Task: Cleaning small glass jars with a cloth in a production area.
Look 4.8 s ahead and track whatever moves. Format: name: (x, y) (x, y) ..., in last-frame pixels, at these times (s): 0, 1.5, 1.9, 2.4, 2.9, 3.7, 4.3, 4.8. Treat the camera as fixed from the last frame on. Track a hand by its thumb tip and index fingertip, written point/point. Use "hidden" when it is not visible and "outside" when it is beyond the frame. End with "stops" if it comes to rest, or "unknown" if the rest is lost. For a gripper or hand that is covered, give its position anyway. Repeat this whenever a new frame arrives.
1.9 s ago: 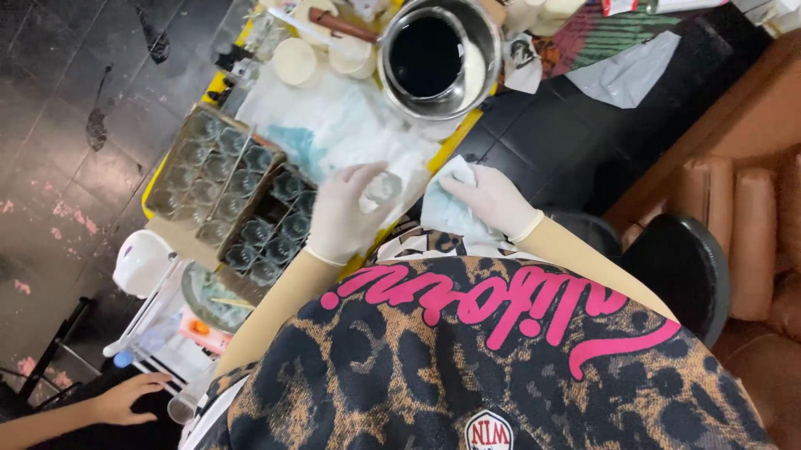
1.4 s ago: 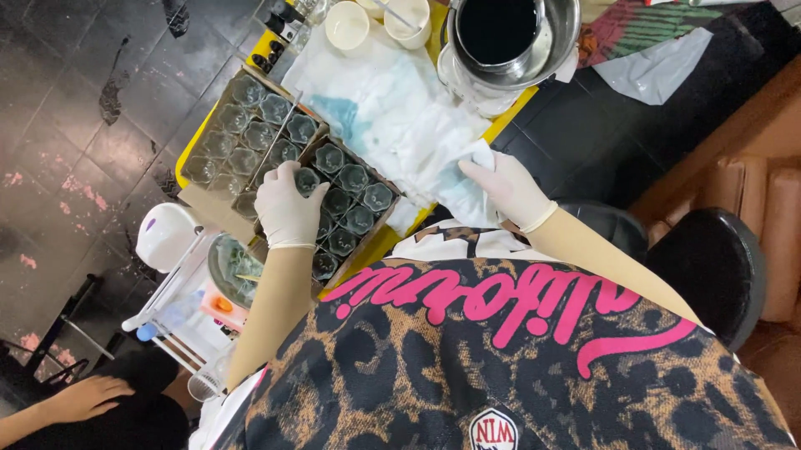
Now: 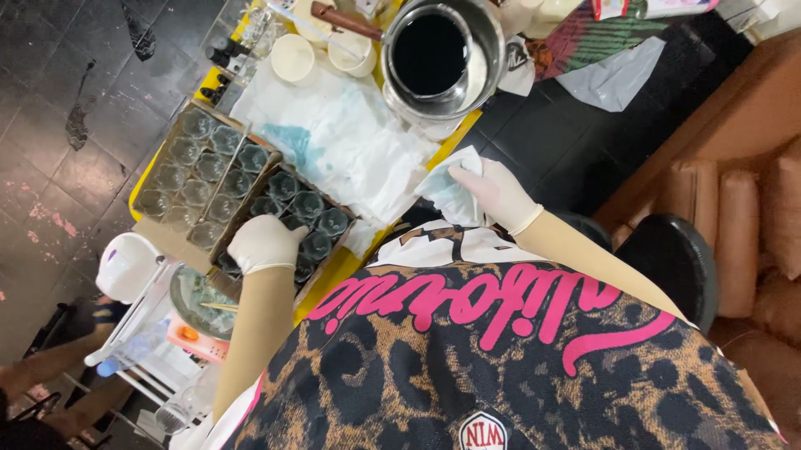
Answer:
white cloth with blue stains: (451, 188) (414, 222) (402, 235) (383, 204) (365, 198) (366, 206) (365, 195) (373, 175)
small glass jar: (293, 226) (400, 209) (360, 250) (353, 234) (318, 251) (320, 246) (302, 250) (292, 244)
left hand: (306, 232)/(275, 238) (424, 225)/(382, 175) (398, 239)/(366, 204) (386, 217)/(364, 206) (371, 214)/(295, 206) (370, 221)/(337, 196) (349, 206)/(312, 183) (345, 209)/(299, 191)
right hand: (455, 170)/(443, 170) (406, 165)/(375, 183) (383, 179)/(355, 205) (380, 170)/(342, 197) (365, 166)/(330, 189) (363, 171)/(336, 192) (369, 168)/(339, 179) (385, 144)/(359, 161)

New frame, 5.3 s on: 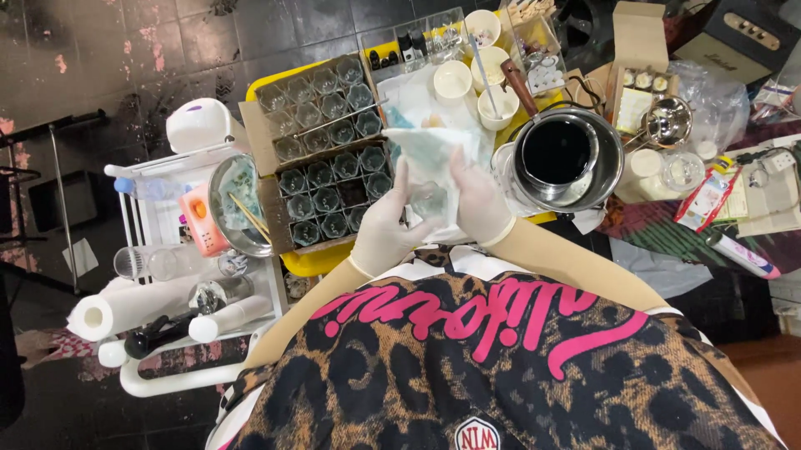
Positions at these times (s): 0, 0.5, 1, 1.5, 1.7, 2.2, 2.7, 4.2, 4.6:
white cloth with blue stains: (432, 160) (437, 165) (440, 176) (445, 188) (443, 187) (445, 193) (440, 193) (442, 187) (428, 195)
small glass jar: (425, 200) (413, 169) (414, 175) (421, 180) (422, 184) (425, 182) (419, 187) (407, 183) (401, 171)
left hand: (437, 220)/(398, 155) (405, 189)/(375, 145) (427, 195)/(387, 146) (426, 201)/(394, 155) (426, 204)/(390, 153) (420, 201)/(390, 159) (422, 210)/(374, 150) (426, 200)/(408, 157) (406, 187)/(395, 156)
right hand: (450, 159)/(422, 146) (441, 166)/(420, 134) (435, 190)/(418, 147) (445, 168)/(410, 172) (442, 174)/(414, 170) (440, 181)/(427, 158) (434, 192)/(421, 153) (429, 198)/(421, 156) (437, 201)/(420, 173)

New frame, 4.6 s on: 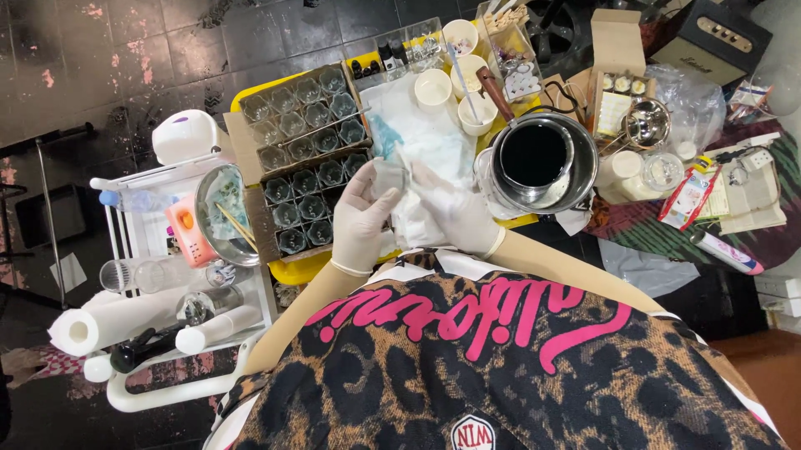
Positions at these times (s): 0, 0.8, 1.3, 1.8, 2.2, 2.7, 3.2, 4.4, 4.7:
white cloth with blue stains: (416, 200) (440, 199) (434, 195) (437, 203) (436, 203) (436, 201) (428, 204) (421, 199) (422, 194)
small glass jar: (388, 177) (416, 208) (408, 202) (405, 194) (407, 197) (400, 187) (395, 195) stops
left hand: (394, 193)/(382, 162) (418, 227)/(412, 191) (415, 213)/(403, 181) (413, 211)/(395, 174) (420, 217)/(403, 178) (410, 204)/(393, 171) (406, 209)/(389, 177) (409, 218)/(394, 190) (407, 212)/(387, 185)
right hand: (425, 206)/(407, 178) (430, 195)/(414, 169) (430, 196)/(418, 178) (431, 199)/(421, 177) (441, 200)/(427, 178) (436, 198)/(426, 166) (433, 210)/(412, 174) (425, 186)/(408, 180) (414, 193)/(407, 169)

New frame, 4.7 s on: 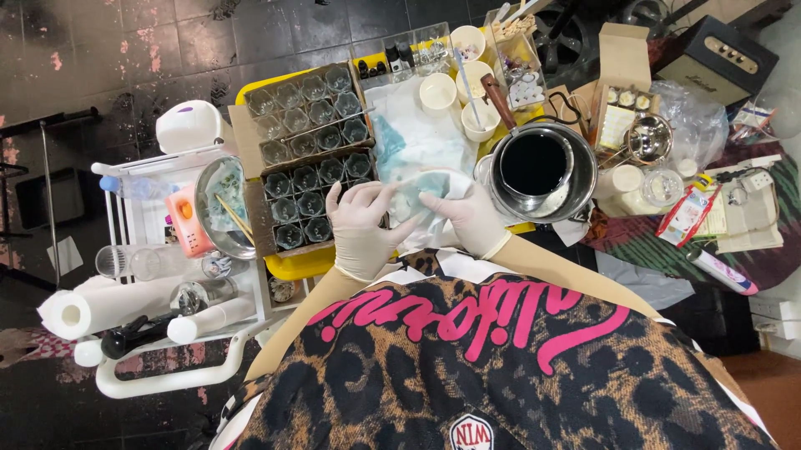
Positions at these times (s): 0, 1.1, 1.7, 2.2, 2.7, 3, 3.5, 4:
white cloth with blue stains: (432, 200) (412, 209) (437, 188) (427, 195) (421, 198) (420, 199) (420, 203) (376, 215)
small glass jar: (407, 204) (382, 209) (348, 210) (319, 200) stops
small glass jar: hidden hidden hidden hidden (334, 225) (334, 225) (334, 223) (362, 218)
left hand: (416, 217)/(397, 189) (396, 221)/(379, 187) (370, 216)/(344, 197) (347, 208)/(316, 192) (346, 235)/(318, 227) (345, 232)/(314, 220) (347, 231)/(316, 224) (372, 227)/(356, 199)
right hand: (424, 199)/(418, 175) (435, 229)/(410, 204) (448, 208)/(436, 189) (441, 216)/(425, 198) (439, 219)/(422, 200) (438, 220)/(421, 202) (436, 224)/(420, 204) (389, 200)/(365, 190)

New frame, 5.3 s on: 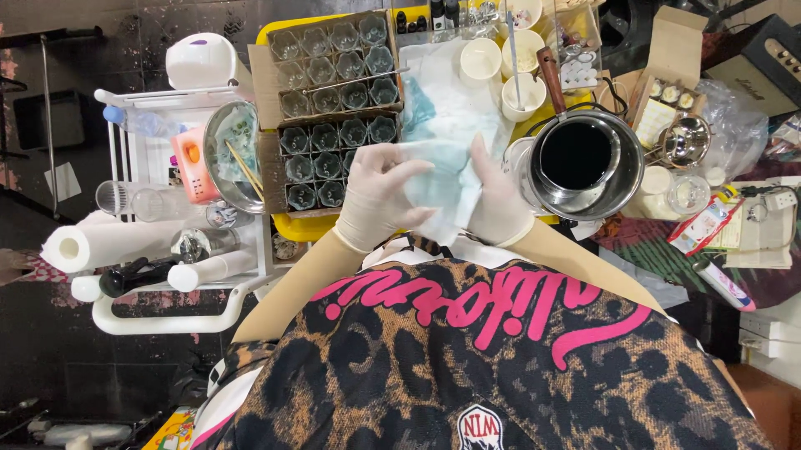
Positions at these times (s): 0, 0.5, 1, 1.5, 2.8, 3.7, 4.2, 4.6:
white cloth with blue stains: (444, 185) (444, 202) (447, 184) (442, 177) (456, 229) (449, 223) (466, 181) (455, 171)
small glass jar: (428, 185) (436, 194) (352, 177) (360, 187) stops
left hand: (429, 210)/(427, 169) (442, 222)/(432, 177) (366, 191)/(342, 174) (372, 200)/(347, 182) (517, 211)/(534, 135) (534, 200)/(554, 115) (402, 147)/(392, 144) (398, 202)/(376, 191)
right hand: (476, 132)/(416, 142) (467, 143)/(424, 162) (456, 156)/(449, 153) (459, 155)/(447, 160) (463, 209)/(452, 192) (468, 209)/(455, 185) (473, 194)/(460, 164) (474, 189)/(464, 155)

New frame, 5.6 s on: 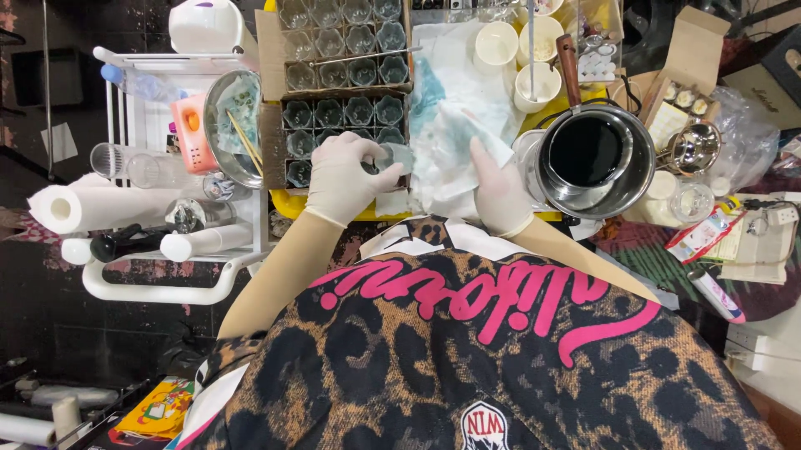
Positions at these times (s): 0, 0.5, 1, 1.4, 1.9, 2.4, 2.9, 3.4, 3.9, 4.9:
white cloth with blue stains: (461, 148) (431, 173) (459, 176) (461, 190) (468, 173) (467, 161) (448, 176) (467, 155) (466, 164) (467, 169)
small glass jar: (396, 159) (409, 174) (438, 187) (456, 190) (457, 178) (444, 155) (421, 163) (393, 167) stops
left hand: (398, 173)/(379, 163) (423, 179)/(423, 172) (443, 209)/(438, 169) (457, 215)/(459, 171) (453, 204)/(450, 151) (447, 184)/(431, 131) (445, 189)/(425, 130) (407, 187)/(389, 154) (398, 170)/(376, 150) (346, 124)/(310, 112)
right hand: (470, 158)/(462, 131) (421, 195)/(408, 152) (494, 130)/(436, 132) (480, 134)/(445, 140) (489, 147)/(464, 165) (464, 157)/(443, 129) (449, 180)/(445, 159) (477, 155)/(466, 131) (484, 175)/(472, 142) (481, 184)/(478, 156)

